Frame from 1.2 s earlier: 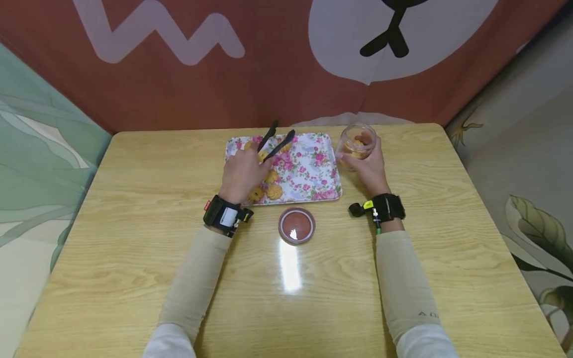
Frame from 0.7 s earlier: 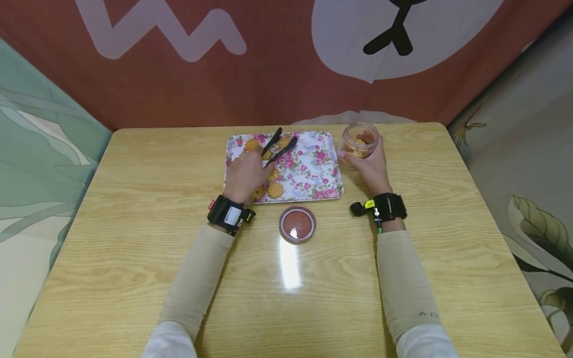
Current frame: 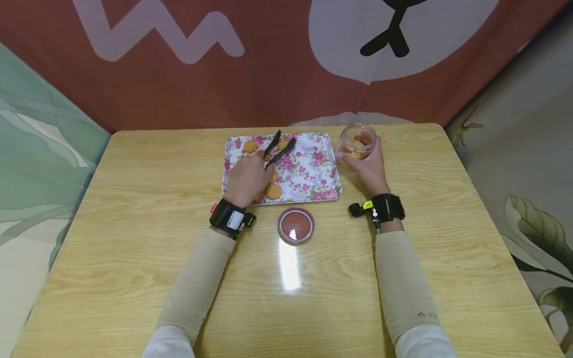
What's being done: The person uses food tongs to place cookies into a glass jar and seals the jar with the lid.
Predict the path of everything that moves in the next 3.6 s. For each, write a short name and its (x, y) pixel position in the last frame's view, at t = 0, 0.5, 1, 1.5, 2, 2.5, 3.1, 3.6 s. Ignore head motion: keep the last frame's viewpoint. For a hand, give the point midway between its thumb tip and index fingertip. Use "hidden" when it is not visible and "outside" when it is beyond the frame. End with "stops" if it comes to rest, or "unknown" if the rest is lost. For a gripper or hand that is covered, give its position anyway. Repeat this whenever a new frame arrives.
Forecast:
black food tongs: (274, 152) (275, 152) (277, 149) (299, 140) (328, 135) (343, 138) (343, 141) (333, 137)
golden round cookie: (283, 144) (283, 144) (288, 142) (311, 130) (341, 127) (357, 131) hidden hidden
left hand: (271, 162) (272, 163) (275, 161) (294, 149) (320, 147) (336, 147) (335, 148) (328, 148)

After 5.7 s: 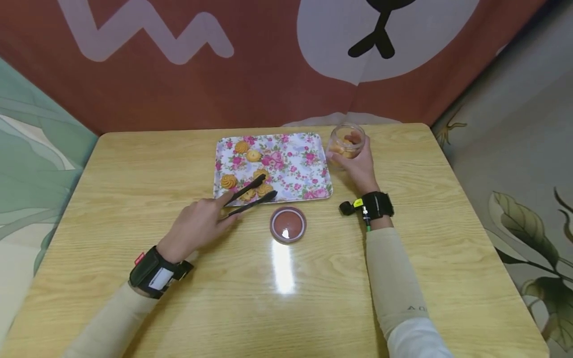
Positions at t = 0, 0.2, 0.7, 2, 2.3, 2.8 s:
black food tongs: (245, 197) (245, 197) (250, 196) (269, 174) (287, 162) (320, 141)
golden round cookie: (265, 190) (265, 190) (265, 185) (285, 162) (303, 151) (337, 133)
left hand: (239, 205) (240, 206) (242, 207) (258, 185) (274, 172) (304, 152)

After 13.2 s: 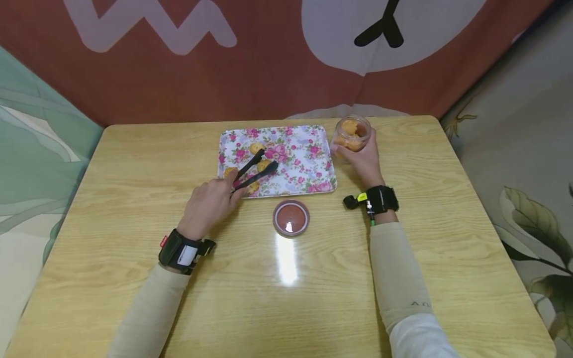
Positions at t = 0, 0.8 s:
black food tongs: (252, 172) (261, 159)
golden swirl cookie: (264, 165) (275, 153)
left hand: (244, 183) (252, 171)

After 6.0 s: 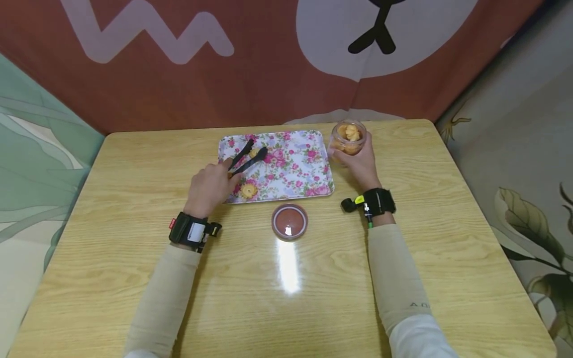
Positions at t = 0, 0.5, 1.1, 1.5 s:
black food tongs: (244, 160) (245, 159) (273, 149) (305, 137)
pale yellow cookie: (254, 153) (255, 152) (287, 141) (318, 129)
left hand: (239, 169) (240, 168) (268, 158) (294, 146)

